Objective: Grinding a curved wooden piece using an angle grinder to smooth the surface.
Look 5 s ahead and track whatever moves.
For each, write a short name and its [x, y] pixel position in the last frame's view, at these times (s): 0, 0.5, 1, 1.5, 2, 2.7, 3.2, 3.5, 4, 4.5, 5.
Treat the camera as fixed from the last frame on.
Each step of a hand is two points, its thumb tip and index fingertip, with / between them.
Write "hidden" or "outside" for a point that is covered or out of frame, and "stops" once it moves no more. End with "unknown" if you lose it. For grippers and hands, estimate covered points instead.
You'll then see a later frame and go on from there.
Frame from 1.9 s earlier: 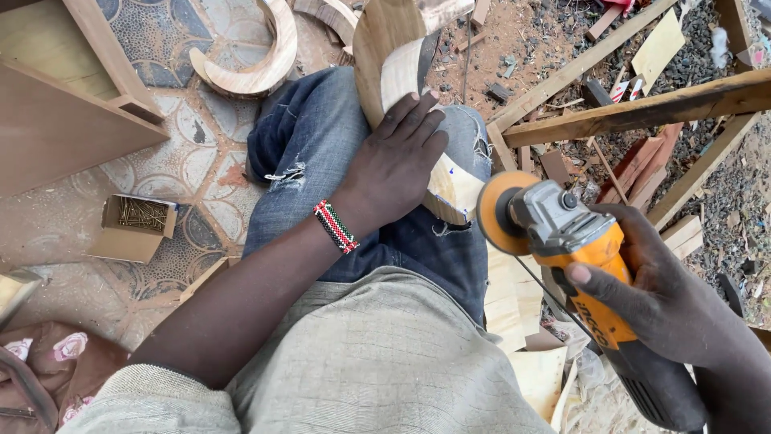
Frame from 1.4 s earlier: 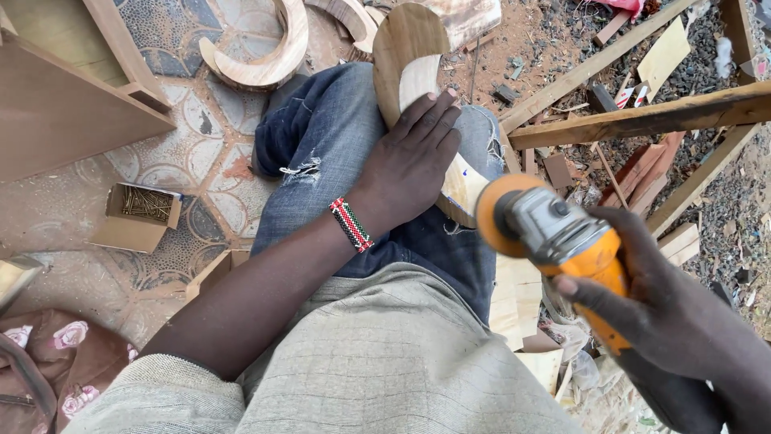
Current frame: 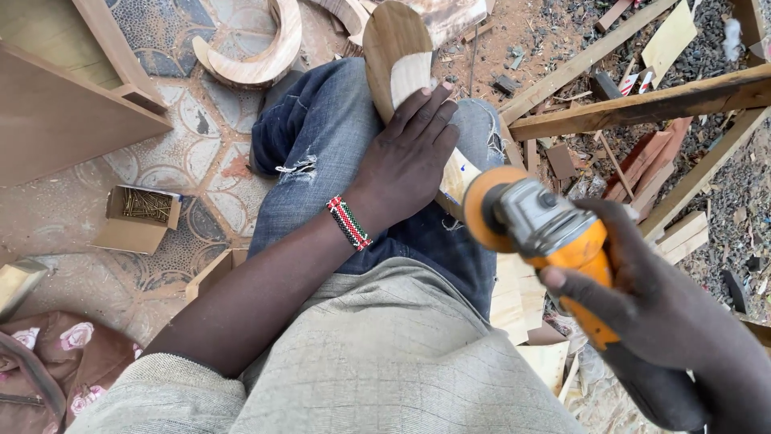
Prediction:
orange angle grinder: [569, 256] [601, 252] [561, 269] [546, 275] [529, 285] [545, 263] [534, 255] [542, 271] [543, 296] [559, 298] [572, 279]
curved wooden piece with blue markings: [410, 102] [409, 95] [406, 93] [401, 90] [400, 87] [403, 87] [403, 86] [415, 86] [441, 105] [488, 83] [449, 115]
left hand: [448, 152]/[449, 133] [448, 150]/[450, 133] [441, 150]/[444, 132] [440, 149]/[446, 132] [436, 150]/[445, 132] [441, 138]/[447, 139] [450, 142]/[445, 142] [477, 161]/[450, 144] [429, 182]/[447, 134] [501, 52]/[507, 60] [409, 55]/[467, 73]
right hand: [563, 278]/[571, 208] [599, 265]/[600, 229] [560, 286]/[564, 237] [541, 295]/[547, 244] [525, 303]/[542, 250] [553, 272]/[543, 238] [558, 260]/[534, 241] [573, 273]/[540, 257] [571, 304]/[548, 285] [568, 310]/[559, 285] [583, 289]/[580, 258]

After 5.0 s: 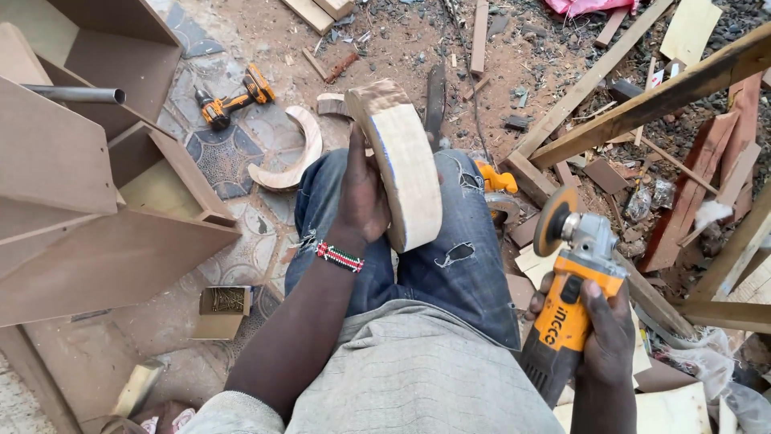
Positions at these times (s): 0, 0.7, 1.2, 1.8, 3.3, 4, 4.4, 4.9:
orange angle grinder: [578, 280] [506, 260] [483, 248] [481, 242] [466, 253] [481, 251] [485, 248] [468, 257]
curved wooden piece with blue markings: [404, 163] [380, 161] [388, 176] [393, 175] [411, 175] stops
left hand: [350, 132]/[414, 128] [327, 134]/[367, 119] [330, 146]/[368, 133] [339, 147]/[388, 131] [392, 173]/[372, 142] [374, 160]/[389, 142] [377, 162]/[391, 146] [366, 158]/[389, 142]
right hand: [588, 287]/[584, 257] [482, 287]/[519, 224] [460, 269]/[496, 221] [454, 263]/[490, 216] [444, 271]/[480, 221] [455, 268]/[492, 225] [457, 263]/[497, 222] [446, 272]/[484, 225]

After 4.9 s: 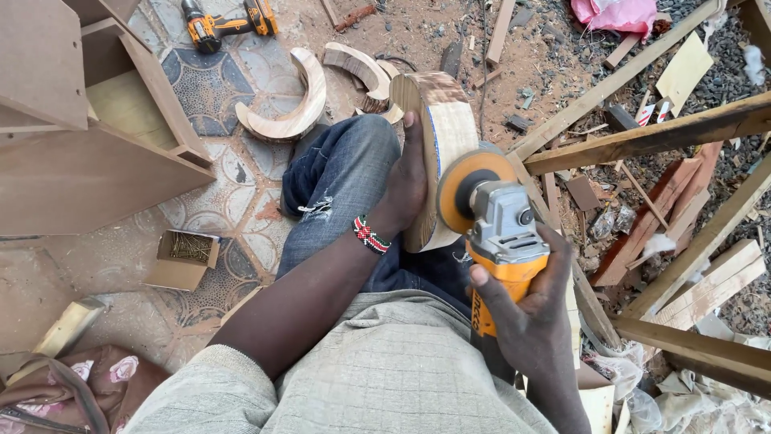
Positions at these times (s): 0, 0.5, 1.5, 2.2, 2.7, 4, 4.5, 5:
orange angle grinder: [506, 257] [524, 257] [512, 269] [557, 263] [529, 265] [548, 270] [530, 279] [537, 272]
curved wooden piece with blue markings: [443, 157] [448, 157] [451, 156] [453, 160] [452, 160] [463, 166] stops
left hand: [408, 127]/[423, 114] [425, 149]/[418, 112] [424, 143]/[423, 107] [419, 128]/[441, 122] [422, 128]/[443, 118] [436, 139]/[465, 141] [445, 146]/[464, 152] [444, 158]/[454, 132]
right hand: [481, 269]/[527, 226] [497, 269]/[539, 235] [484, 282]/[532, 244] [528, 273]/[571, 250] [502, 283]/[548, 247] [518, 284]/[562, 251] [505, 293]/[550, 251] [513, 290]/[554, 252]

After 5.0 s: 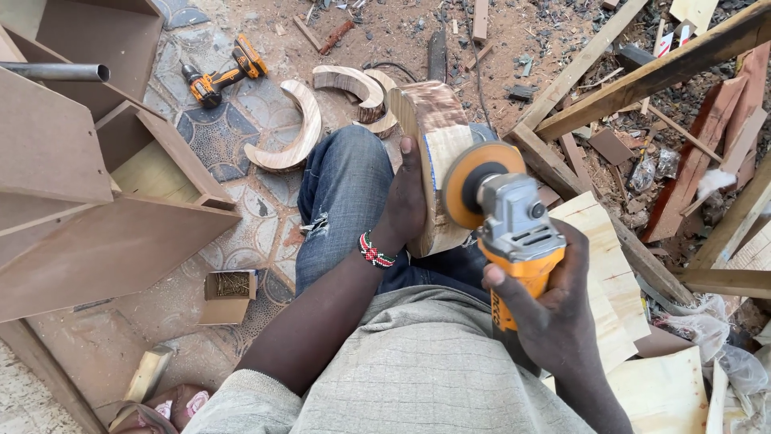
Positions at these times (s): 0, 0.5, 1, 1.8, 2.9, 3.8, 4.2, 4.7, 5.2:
orange angle grinder: [520, 250] [540, 247] [509, 254] [514, 247] [515, 249] [529, 249] [551, 246] [550, 252] [528, 247]
curved wooden piece with blue markings: [438, 162] [440, 166] [429, 161] [423, 160] [434, 163] [442, 165] [443, 164] [429, 146] [427, 148]
left hand: [411, 158]/[422, 130] [398, 147]/[435, 173] [397, 150]/[420, 141] [411, 162]/[385, 129] [403, 150]/[437, 179] [409, 152]/[434, 185] [403, 159]/[436, 181] [393, 150]/[420, 134] [388, 145]/[413, 131]
right hand: [497, 272]/[537, 225] [511, 263]/[549, 226] [486, 274]/[526, 228] [486, 271]/[526, 227] [488, 273]/[531, 221] [499, 272]/[538, 224] [524, 263]/[562, 228] [522, 272]/[564, 229] [500, 269]/[546, 221]

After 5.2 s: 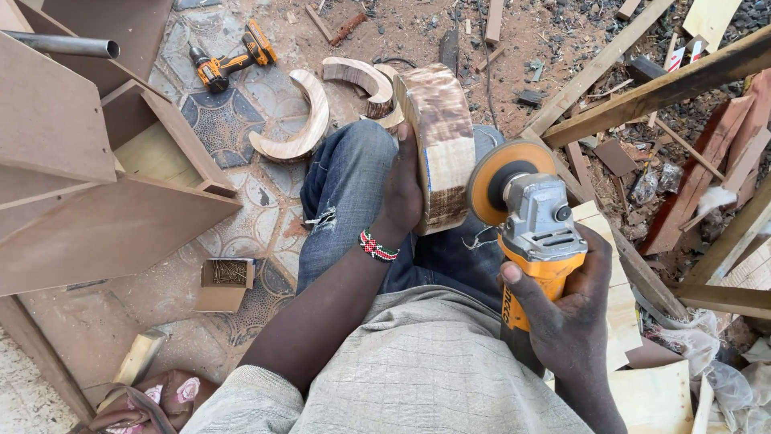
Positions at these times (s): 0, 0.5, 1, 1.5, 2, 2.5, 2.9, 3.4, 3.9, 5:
orange angle grinder: [541, 253] [532, 252] [511, 261] [526, 255] [515, 257] [510, 264] [502, 263] [532, 252] [533, 255] [541, 249]
curved wooden piece with blue markings: [442, 147] [439, 145] [434, 144] [435, 141] [441, 143] [448, 147] [448, 143] [452, 146] [458, 151] [461, 156]
left hand: [404, 142]/[427, 129] [418, 148]/[413, 121] [418, 149]/[396, 113] [412, 143]/[397, 107] [424, 150]/[403, 114] [408, 131]/[437, 125] [423, 152]/[418, 121] [423, 148]/[427, 117] [420, 139]/[462, 142] [426, 146]/[463, 143]
right hand: [512, 274]/[561, 228] [500, 276]/[552, 229] [483, 284]/[537, 232] [492, 277]/[548, 230] [482, 279]/[540, 230] [482, 284]/[536, 232] [476, 287]/[528, 230] [498, 271]/[550, 226] [501, 274]/[558, 229] [510, 264]/[556, 227]

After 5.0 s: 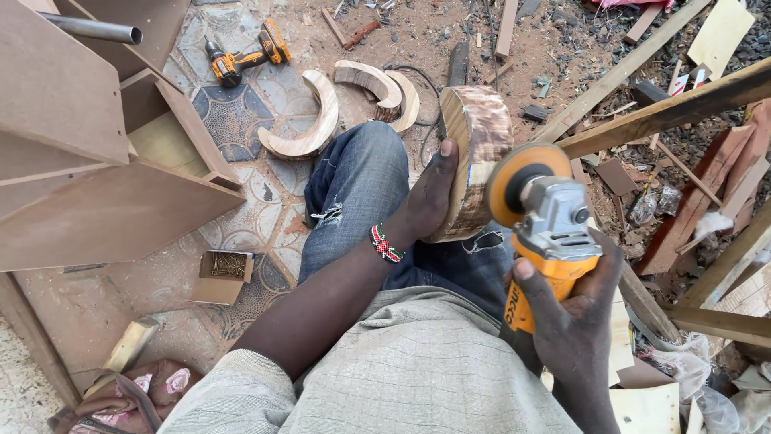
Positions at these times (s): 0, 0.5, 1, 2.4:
left hand: [445, 147]/[479, 147] [452, 155]/[481, 166] [456, 161]/[483, 167] [461, 163]/[481, 175]

